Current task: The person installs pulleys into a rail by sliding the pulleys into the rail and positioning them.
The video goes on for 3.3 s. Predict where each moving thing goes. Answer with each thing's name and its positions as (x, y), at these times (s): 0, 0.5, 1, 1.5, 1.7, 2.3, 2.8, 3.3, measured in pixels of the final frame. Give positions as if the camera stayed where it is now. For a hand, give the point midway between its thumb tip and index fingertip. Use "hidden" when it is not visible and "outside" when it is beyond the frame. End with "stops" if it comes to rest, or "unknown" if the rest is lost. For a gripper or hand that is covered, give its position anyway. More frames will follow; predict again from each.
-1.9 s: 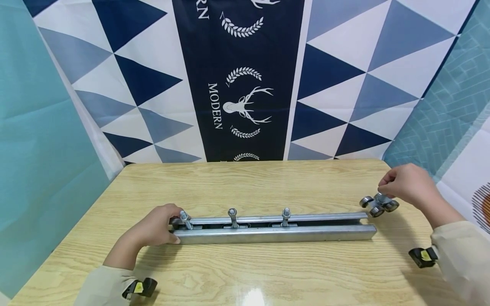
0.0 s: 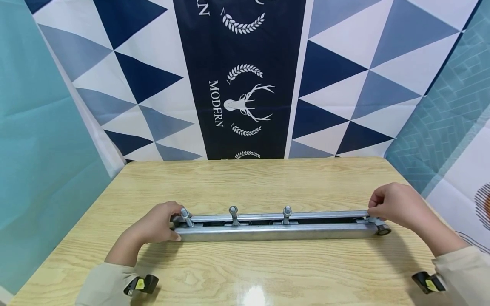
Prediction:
four-wheeled metal pulley with bolt: (373, 222) (368, 221) (363, 221) (355, 220) (353, 220) (348, 220) (344, 220) (340, 220)
right hand: (381, 212) (376, 213) (372, 212) (363, 213) (361, 213) (355, 214) (351, 213) (346, 213)

